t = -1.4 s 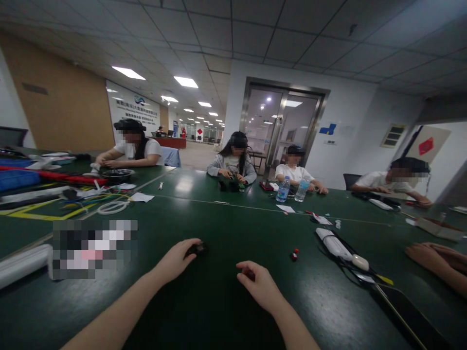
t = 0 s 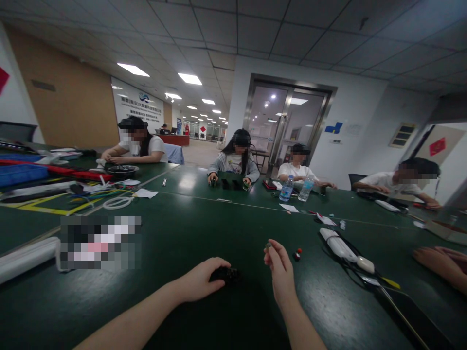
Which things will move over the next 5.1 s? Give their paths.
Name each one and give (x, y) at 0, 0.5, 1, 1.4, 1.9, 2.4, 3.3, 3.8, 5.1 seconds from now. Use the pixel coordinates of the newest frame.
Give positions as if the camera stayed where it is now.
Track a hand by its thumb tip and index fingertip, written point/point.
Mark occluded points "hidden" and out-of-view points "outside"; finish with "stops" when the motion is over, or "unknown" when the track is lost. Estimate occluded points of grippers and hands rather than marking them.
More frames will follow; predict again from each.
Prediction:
small black case: (226, 276) (224, 275) (223, 273) (222, 272) (223, 272) (223, 270) (223, 271) (223, 271) (222, 261)
small silver and black earbud: (267, 248) (267, 249) (262, 246) (263, 248) (259, 248) (259, 248) (238, 265) hidden hidden
left hand: (223, 285)/(232, 268) (222, 283)/(232, 272) (220, 280)/(231, 271) (219, 279)/(230, 270) (219, 279)/(230, 271) (220, 279)/(230, 270) (220, 280)/(230, 268) (220, 281)/(230, 266) (217, 272)/(230, 267)
right hand: (270, 248)/(269, 242) (271, 247)/(267, 243) (265, 249)/(263, 242) (266, 249)/(263, 243) (262, 250)/(261, 244) (260, 251)/(258, 245) (238, 271)/(237, 263) (230, 280)/(226, 274) (245, 266)/(243, 258)

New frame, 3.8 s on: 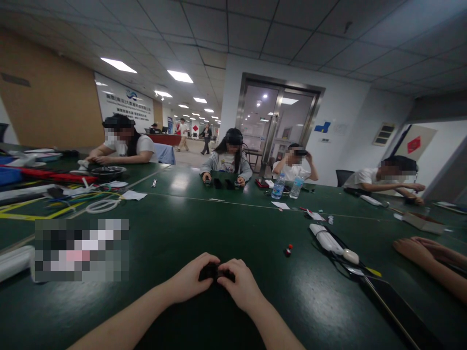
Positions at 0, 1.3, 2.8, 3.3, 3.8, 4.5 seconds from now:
small black case: (214, 271) (212, 261) (141, 234) stops
left hand: (211, 281)/(221, 265) (208, 273)/(221, 267) (141, 236)/(142, 229) stops
right hand: (221, 280)/(216, 274) (236, 264)/(234, 257) (238, 268)/(233, 263) stops

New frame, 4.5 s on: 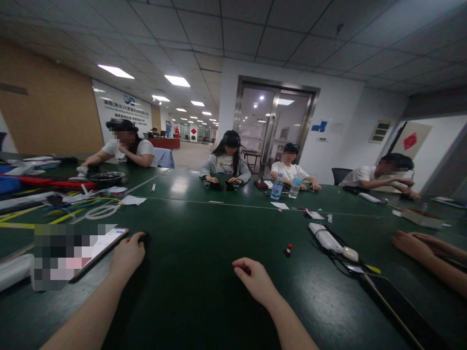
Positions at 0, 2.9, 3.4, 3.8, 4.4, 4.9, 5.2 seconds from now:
small black case: (142, 237) hidden hidden hidden (215, 277) stops
small silver and black earbud: hidden hidden hidden hidden hidden (238, 255) (251, 249)
right hand: (236, 270)/(232, 265) (237, 271)/(230, 266) (237, 270)/(230, 266) (237, 271)/(230, 266) (224, 291)/(221, 268) (237, 260)/(236, 254) (252, 251)/(250, 245)

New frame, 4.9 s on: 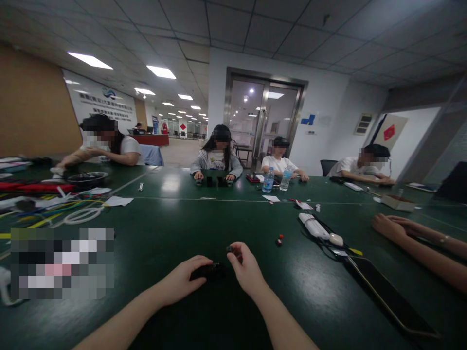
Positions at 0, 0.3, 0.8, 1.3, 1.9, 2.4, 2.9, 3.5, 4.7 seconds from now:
small silver and black earbud: (230, 249) (243, 242) (241, 242) (241, 243) hidden hidden hidden (236, 246) (233, 247)
right hand: (230, 254)/(228, 248) (244, 244)/(242, 239) (244, 244)/(240, 240) (242, 245)/(240, 240) (241, 246)/(238, 240) (241, 247)/(238, 240) (241, 246)/(238, 241) (237, 248)/(233, 247) (235, 250)/(231, 249)

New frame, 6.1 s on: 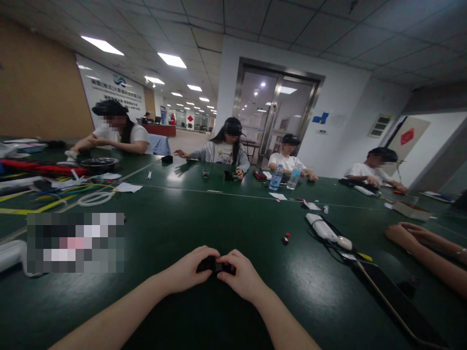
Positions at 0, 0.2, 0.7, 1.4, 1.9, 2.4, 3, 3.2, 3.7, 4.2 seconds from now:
small black case: (212, 264) (219, 260) (138, 225) (136, 225) (136, 224) (133, 225) (211, 256) (210, 259) (210, 260) (208, 263)
left hand: (210, 274)/(221, 259) (206, 270)/(219, 264) (138, 227)/(140, 222) (135, 226)/(135, 222) (135, 224)/(136, 220) (130, 226)/(133, 220) (206, 266)/(212, 243) (204, 266)/(211, 243) (204, 269)/(212, 248) (205, 270)/(215, 258)
right hand: (219, 278)/(215, 265) (230, 261)/(229, 252) (236, 256)/(233, 252) (237, 255)/(233, 251) (244, 247)/(241, 242) (247, 244)/(246, 238) (225, 254)/(224, 248) (214, 272)/(212, 260) (254, 234)/(256, 232) (251, 237)/(252, 234)

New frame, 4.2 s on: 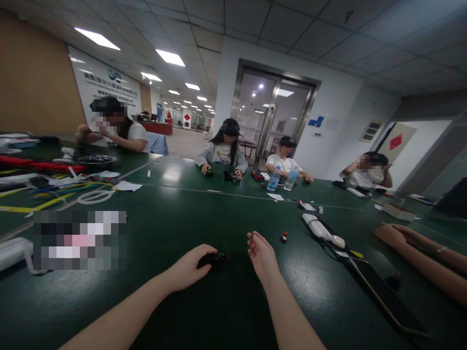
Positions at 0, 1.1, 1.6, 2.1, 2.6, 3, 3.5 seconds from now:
small silver and black earbud: (250, 235) (255, 238) (257, 240) (256, 234) (254, 236) (252, 236) (241, 236)
right hand: (254, 235)/(254, 233) (257, 234)/(254, 235) (260, 235)/(255, 235) (257, 233)/(253, 235) (256, 234)/(254, 237) (255, 234)/(252, 237) (241, 240)/(241, 237)

